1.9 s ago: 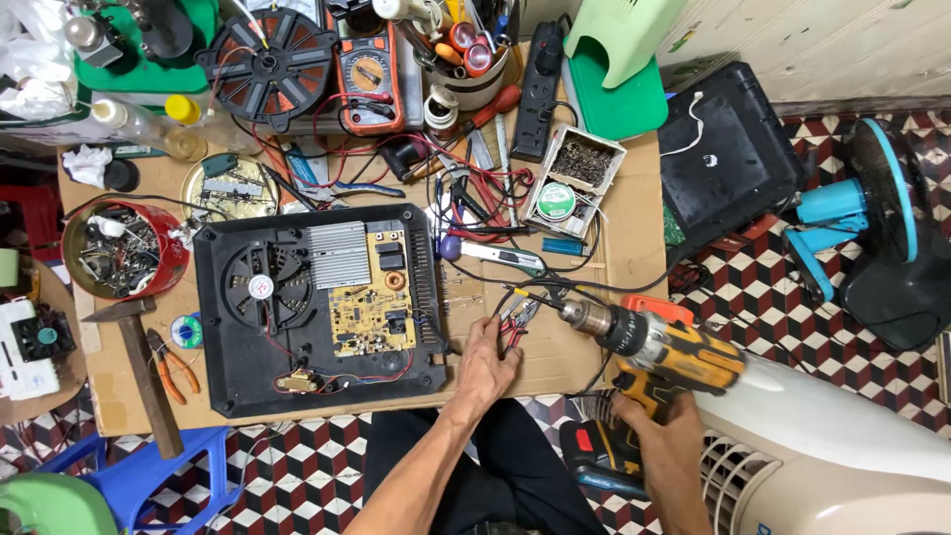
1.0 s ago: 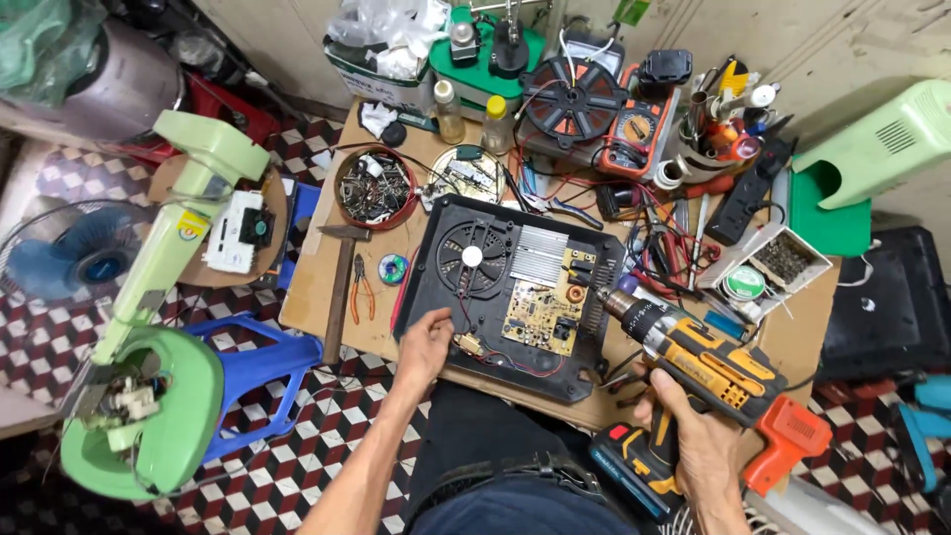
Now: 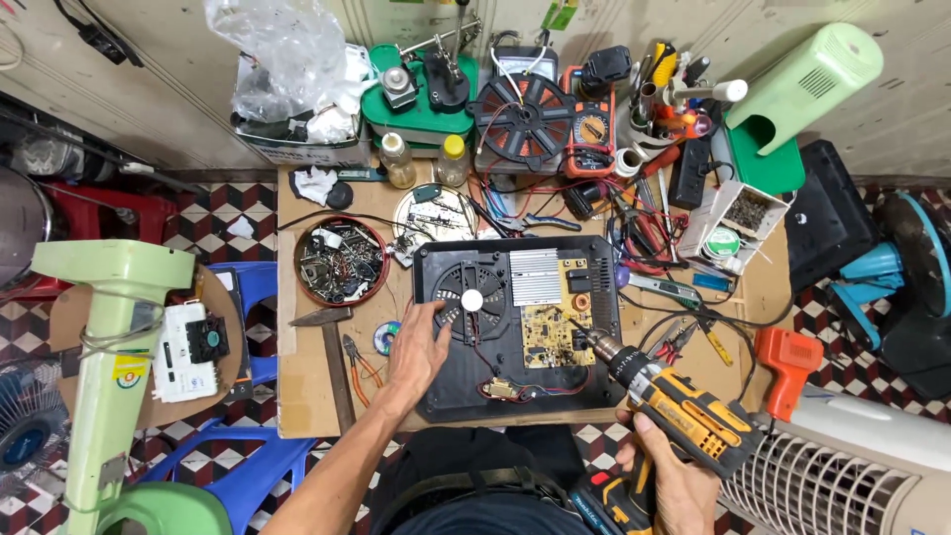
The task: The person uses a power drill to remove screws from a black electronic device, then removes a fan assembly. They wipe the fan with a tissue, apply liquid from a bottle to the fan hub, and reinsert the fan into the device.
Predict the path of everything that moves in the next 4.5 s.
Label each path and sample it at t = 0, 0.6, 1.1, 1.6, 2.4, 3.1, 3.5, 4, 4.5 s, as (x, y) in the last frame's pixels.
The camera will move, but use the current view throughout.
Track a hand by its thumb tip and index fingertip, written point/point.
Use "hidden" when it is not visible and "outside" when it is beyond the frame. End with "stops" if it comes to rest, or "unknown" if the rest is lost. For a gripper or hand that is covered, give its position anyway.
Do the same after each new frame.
yellow and black cordless drill: (681, 410) (615, 339) (556, 289) (551, 281) (580, 304) (601, 334) (609, 335) (582, 313) (554, 289)
left hand: (448, 326)/(439, 304) (465, 274)/(468, 253) (470, 272)/(466, 257) (471, 288)/(461, 260) (466, 294)/(463, 291) (470, 309)/(458, 290) (473, 305)/(453, 292) (469, 295)/(452, 272) (473, 277)/(471, 259)
right hand: (641, 418)/(641, 402) (584, 360)/(589, 351) (523, 313)/(535, 309) (517, 303)/(526, 301) (548, 323)/(553, 319) (569, 350)/(571, 344) (578, 352)/(578, 346) (552, 334)/(553, 329) (525, 315)/(532, 314)

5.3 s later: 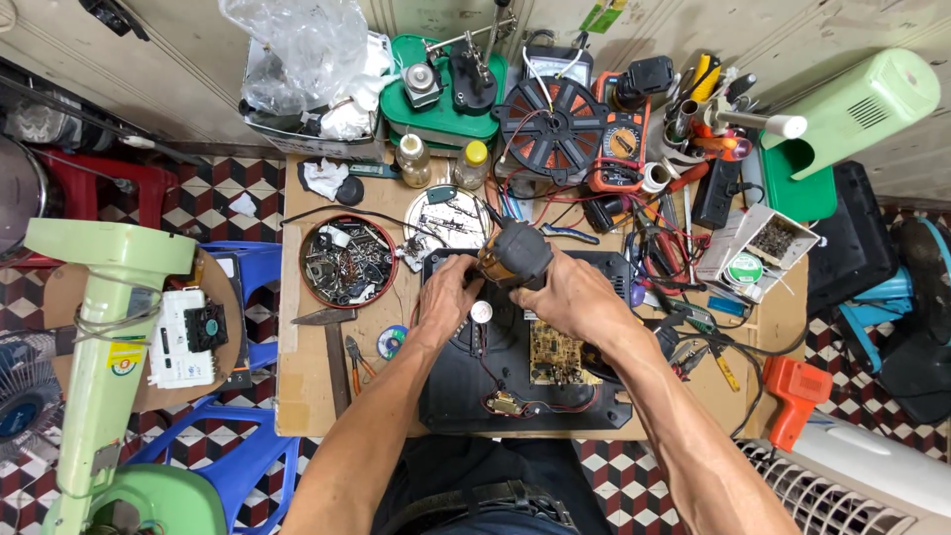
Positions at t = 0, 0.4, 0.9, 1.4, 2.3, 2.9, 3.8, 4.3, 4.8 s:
yellow and black cordless drill: (517, 260) (518, 253) (513, 249) (515, 245) (540, 275) (567, 404) (532, 409) (521, 379) (516, 385)
left hand: (479, 280)/(477, 258) (480, 279)/(479, 261) (481, 275)/(477, 254) (480, 273)/(478, 254) (483, 272)/(479, 264) (468, 309)/(463, 302) (476, 354)/(474, 342) stops
right hand: (514, 300)/(534, 263) (514, 293)/(537, 244) (519, 286)/(534, 227) (517, 288)/(533, 231) (522, 312)/(543, 288) (541, 430)/(550, 413) (532, 433)/(542, 355) (511, 405)/(536, 346) (501, 410)/(528, 354)

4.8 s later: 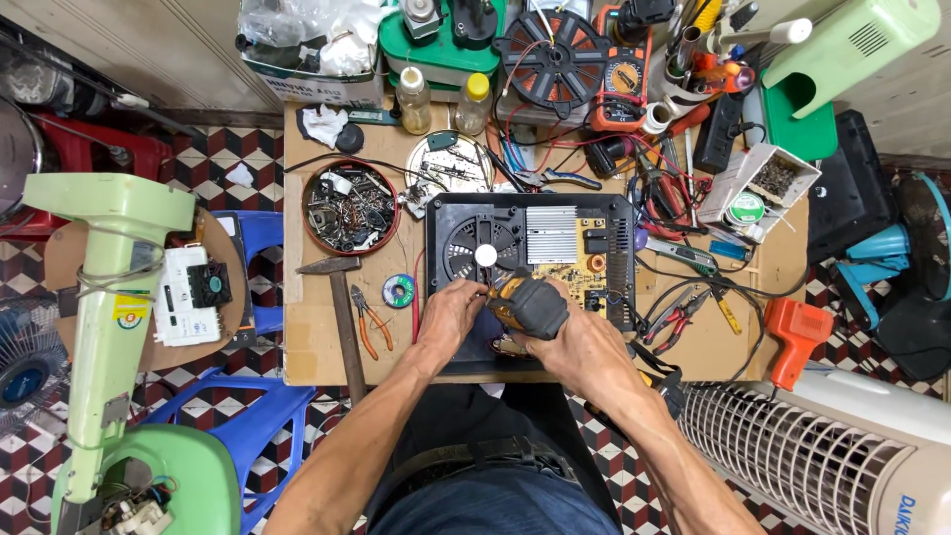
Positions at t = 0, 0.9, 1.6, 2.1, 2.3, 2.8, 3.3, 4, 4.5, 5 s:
yellow and black cordless drill: (529, 308) (575, 325) (805, 383) (746, 297) (723, 295) (728, 285) stops
black cooling fan assembly: (486, 256) (486, 256) (486, 256) (486, 256) (486, 256) (468, 244) (496, 243) (515, 248) (524, 231) (510, 216)
left hand: (483, 301)/(485, 289) (482, 296)/(482, 288) (483, 326)/(474, 301) (498, 354)/(481, 336) (480, 306)/(463, 288) (480, 255)/(454, 239) (503, 253)/(478, 233) (487, 258)/(517, 225) (498, 233)/(518, 210) (493, 235)/(512, 213)
right hand: (513, 338)/(539, 286) (553, 358)/(563, 329) (768, 376)/(757, 366) (717, 294)/(699, 291) (694, 309)/(696, 318) (676, 362)/(699, 350) (660, 352)/(670, 336) (536, 274)/(535, 211) (546, 260)/(545, 194) (524, 245)/(529, 228)

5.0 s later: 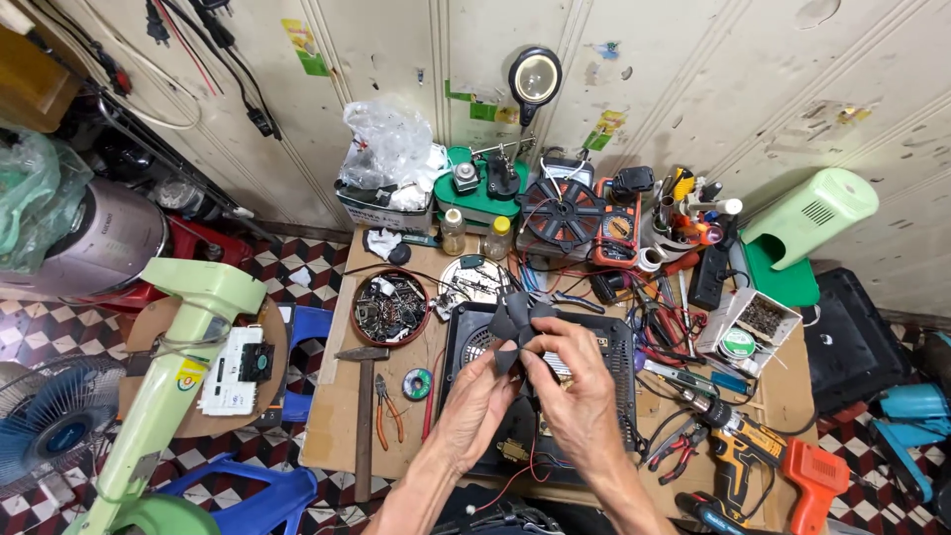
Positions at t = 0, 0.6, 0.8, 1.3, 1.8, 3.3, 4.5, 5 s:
black cooling fan assembly: (516, 339) (381, 365) (372, 384) (347, 371) (418, 290) (491, 314) (559, 338) (562, 350)
crumpled white tissue: (383, 241) (383, 241) (383, 241) (377, 235) (417, 285) (518, 322) (581, 313) (557, 317)
left hand: (503, 353)/(520, 338) (371, 380)/(401, 362) (363, 401)/(382, 379) (350, 401)/(370, 370) (424, 330)/(447, 316) (470, 323)/(499, 310) (537, 334)/(557, 339) (552, 346)/(574, 354)
right hand: (525, 362)/(529, 349) (488, 316)/(484, 280) (393, 263)/(383, 245) (395, 245)/(390, 241) (438, 312)/(428, 287) (525, 341)/(524, 319) (587, 333)/(589, 319) (573, 326)/(576, 308)

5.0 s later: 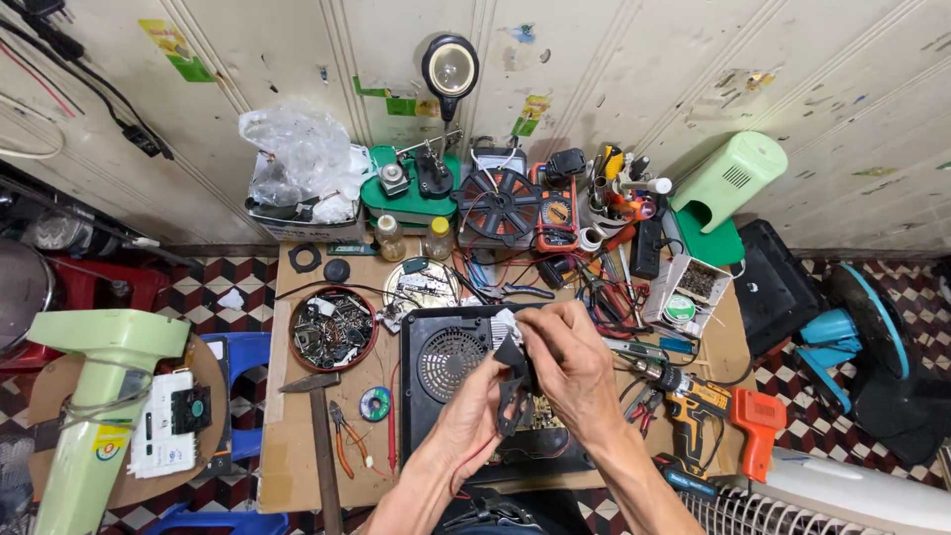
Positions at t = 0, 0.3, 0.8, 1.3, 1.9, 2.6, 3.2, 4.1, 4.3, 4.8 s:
black cooling fan assembly: (514, 364) (513, 364) (544, 363) (536, 390) (531, 332) (523, 319) (527, 329) (560, 334) (549, 319) (575, 334)
crumpled white tissue: (505, 325) (517, 338) (584, 337) (565, 339) (542, 342) (582, 388) (544, 345) (588, 333) (607, 375) (632, 406)
left hand: (505, 351)/(527, 354) (504, 342)/(523, 364) (514, 351)/(535, 363) (544, 355)/(557, 368) (525, 350)/(530, 337) (501, 326)/(523, 322) (506, 338)/(519, 336) (535, 333)/(556, 336) (530, 321)/(553, 321) (556, 340)/(569, 322)
right hand: (522, 332)/(523, 314) (533, 346)/(530, 327) (593, 365)/(588, 347) (539, 348)/(537, 328) (554, 372)/(557, 352) (585, 404)/(586, 384) (551, 378)/(549, 355) (614, 369)/(618, 347) (610, 396)/(609, 377) (666, 396)/(643, 381)

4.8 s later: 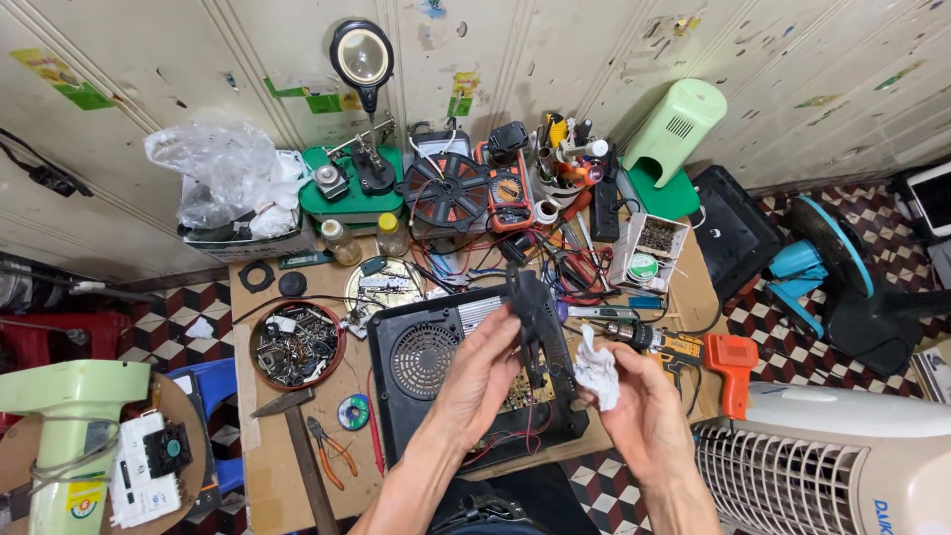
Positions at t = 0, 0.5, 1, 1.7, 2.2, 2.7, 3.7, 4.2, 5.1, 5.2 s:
black cooling fan assembly: (528, 312) (563, 337) (618, 360) (644, 357) (594, 327) (574, 304) (591, 327) (597, 331) (611, 349) (611, 349)
crumpled white tissue: (596, 372) (596, 402) (653, 423) (669, 391) (623, 375) (621, 311) (621, 311) (621, 311) hidden hidden
left hand: (508, 323)/(521, 301) (555, 347)/(550, 321) (609, 377)/(605, 339) (636, 373)/(627, 341) (595, 336)/(585, 315) (571, 332)/(560, 310) (589, 336)/(578, 317) (593, 341)/(582, 319) (612, 349)/(595, 324) (612, 350)/(594, 324)
right hand: (626, 357)/(603, 345) (579, 378)/(577, 332) (636, 389)/(625, 347) (687, 340)/(659, 346) (632, 355)/(622, 345) (652, 332)/(646, 301) (656, 356)/(658, 310) (633, 352)/(636, 303) (631, 357)/(615, 332) (629, 356)/(615, 330)

